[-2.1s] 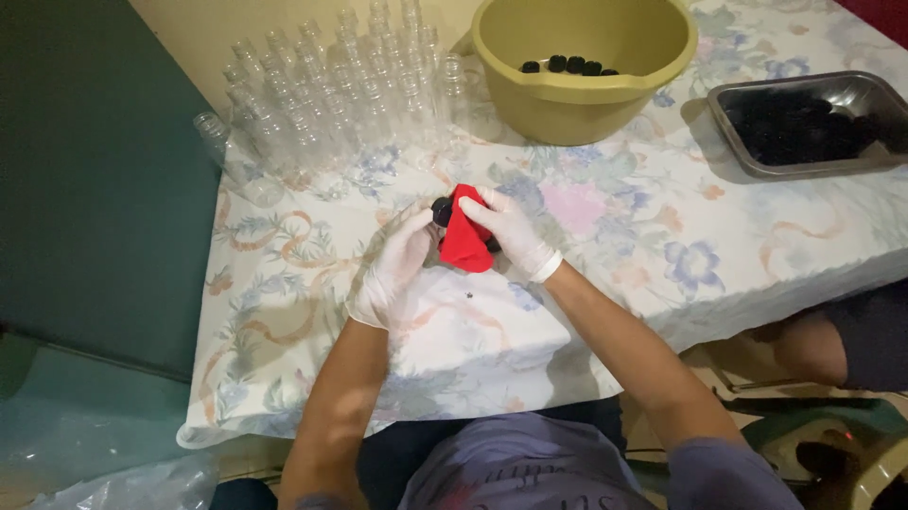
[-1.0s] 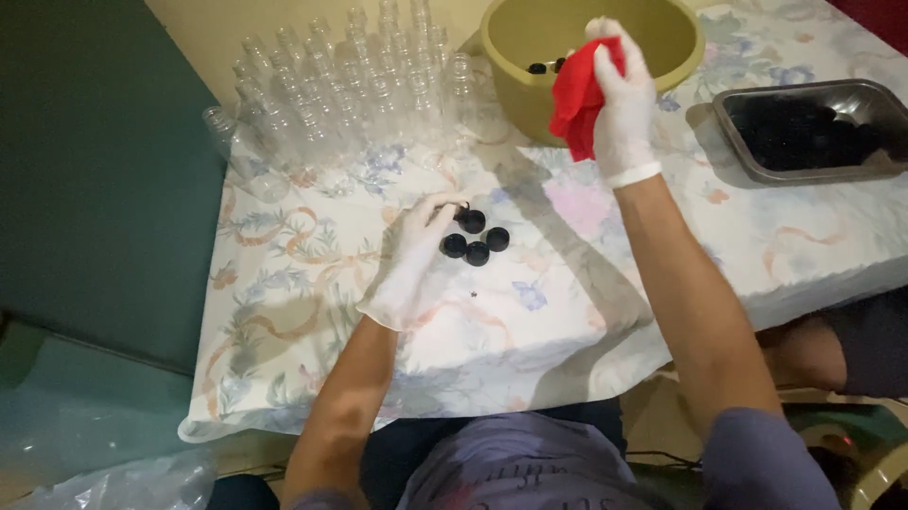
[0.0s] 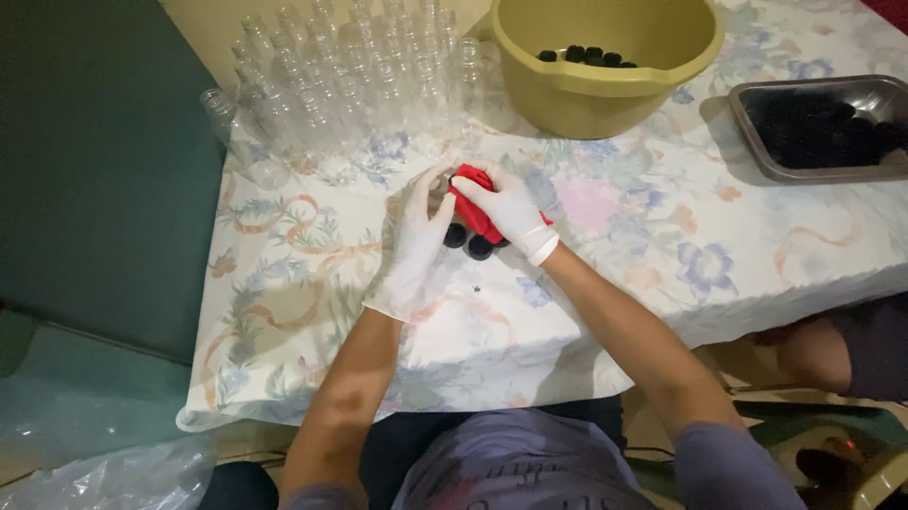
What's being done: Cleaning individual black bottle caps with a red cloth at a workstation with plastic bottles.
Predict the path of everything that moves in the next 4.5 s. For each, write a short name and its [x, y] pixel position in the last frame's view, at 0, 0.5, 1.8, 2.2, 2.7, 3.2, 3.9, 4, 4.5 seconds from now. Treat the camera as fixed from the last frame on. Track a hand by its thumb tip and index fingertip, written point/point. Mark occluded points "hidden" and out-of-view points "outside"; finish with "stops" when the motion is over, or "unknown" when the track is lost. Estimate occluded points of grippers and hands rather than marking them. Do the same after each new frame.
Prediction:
red cloth: [475, 203] [476, 210] [488, 186] [475, 212] [471, 208] [474, 215] stops
black bottle cap: [453, 181] [453, 186] [447, 190] [450, 202] [448, 197] [458, 199] [449, 195] stops
left hand: [451, 197]/[446, 165] [457, 199]/[450, 176] [443, 184]/[440, 169] [445, 192]/[449, 182] [442, 187]/[449, 176] [458, 198]/[460, 182] [446, 185]/[450, 175] [442, 184]/[446, 175] [453, 185]/[454, 173]
right hand: [451, 181]/[458, 164] [460, 175]/[460, 181] [484, 162]/[500, 132] [460, 182]/[469, 166] [452, 196]/[458, 180] [458, 207]/[454, 176] [451, 205]/[455, 194] [444, 207]/[446, 191] [448, 199]/[457, 183]

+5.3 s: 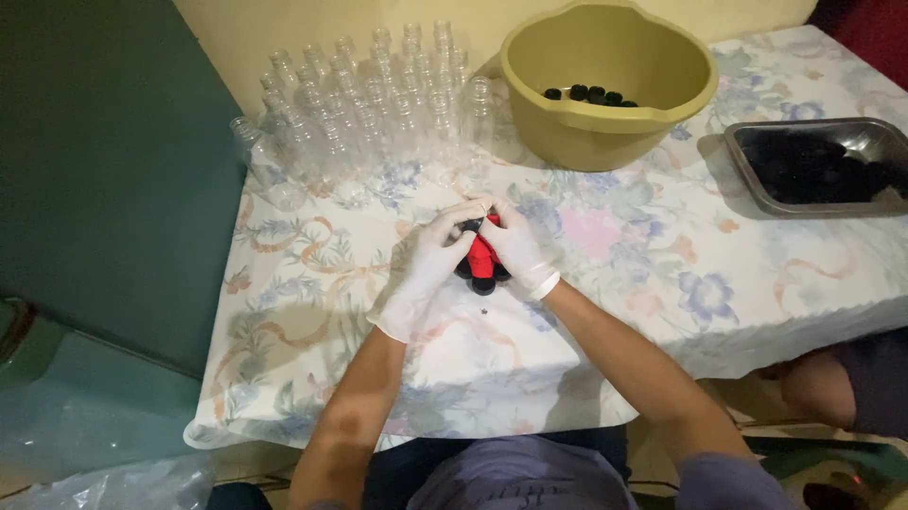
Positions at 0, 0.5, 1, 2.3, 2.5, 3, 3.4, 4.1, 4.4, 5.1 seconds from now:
left hand: [470, 234]/[478, 213] [417, 198]/[443, 188] [430, 203]/[438, 186] [428, 211]/[419, 222] [432, 211]/[421, 215] [439, 213]/[427, 210] [433, 207]/[432, 208] [450, 207]/[447, 186] [467, 217]/[457, 188] [469, 228]/[459, 188]
right hand: [466, 214]/[466, 203] [468, 223]/[469, 202] [472, 230]/[465, 211] [465, 234]/[456, 220] [466, 235]/[458, 220] [466, 235]/[459, 218] [464, 234]/[455, 217] [479, 221]/[473, 204] [470, 225]/[471, 203] [475, 216]/[484, 188]

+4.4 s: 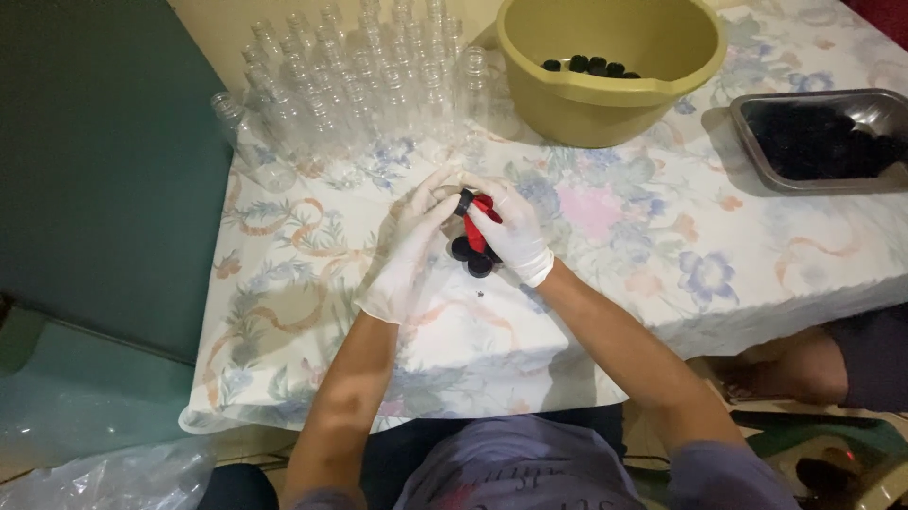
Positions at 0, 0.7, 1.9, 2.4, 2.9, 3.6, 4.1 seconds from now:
left hand: [461, 198]/[451, 167] [464, 209]/[454, 167] [470, 216]/[448, 164] [465, 210]/[445, 160] [471, 216]/[444, 157] [471, 215]/[446, 161] [457, 191]/[458, 176]
right hand: [465, 206]/[466, 183] [470, 196]/[479, 167] [468, 203]/[469, 177] [468, 205]/[467, 179] [472, 197]/[475, 171] stops

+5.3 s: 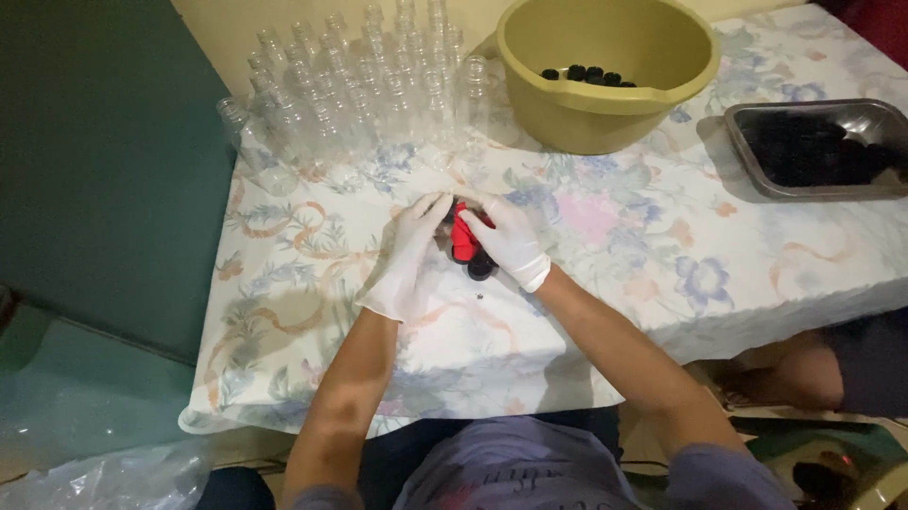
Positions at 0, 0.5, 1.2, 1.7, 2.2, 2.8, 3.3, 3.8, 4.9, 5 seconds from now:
red cloth: [464, 235] [456, 234] [460, 225] [460, 225] [480, 224] [456, 224] [472, 224] [482, 223] [484, 218] [486, 216]
left hand: [453, 196]/[449, 194] [435, 179]/[444, 189] [446, 196]/[445, 190] [448, 198]/[447, 190] [448, 196]/[453, 188] [441, 186]/[442, 184] [453, 198]/[461, 192] [477, 219]/[469, 202] [477, 227]/[469, 215] [479, 229]/[465, 216]
right hand: [452, 213]/[454, 194] [451, 221]/[444, 215] [461, 218]/[449, 205] [463, 220]/[451, 207] [480, 211]/[466, 204] [450, 226]/[449, 205] [463, 206]/[463, 209] [468, 194]/[467, 198] [468, 189]/[468, 185] [471, 189]/[471, 184]

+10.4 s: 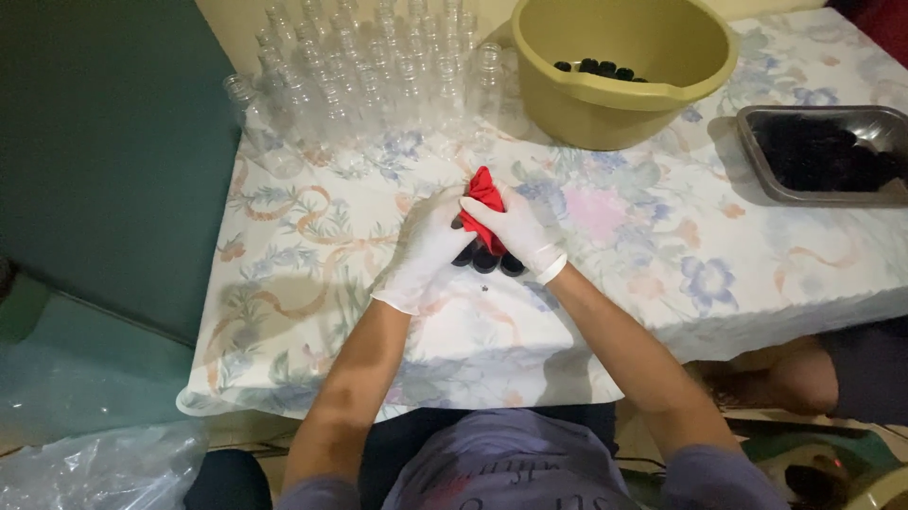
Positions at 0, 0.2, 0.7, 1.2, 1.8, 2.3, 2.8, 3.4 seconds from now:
left hand: [482, 208]/[482, 209] [485, 230]/[480, 212] [487, 229]/[482, 205] [488, 214]/[481, 208] [484, 225]/[476, 213] [486, 230]/[479, 218] [480, 234]/[472, 225] [474, 217]/[480, 209]
right hand: [457, 204]/[468, 192] [474, 187]/[478, 185] [470, 191]/[473, 186] [465, 199]/[472, 189] [481, 179]/[479, 183] [479, 182]/[477, 190] [476, 187]/[477, 198] [466, 202]/[467, 199]

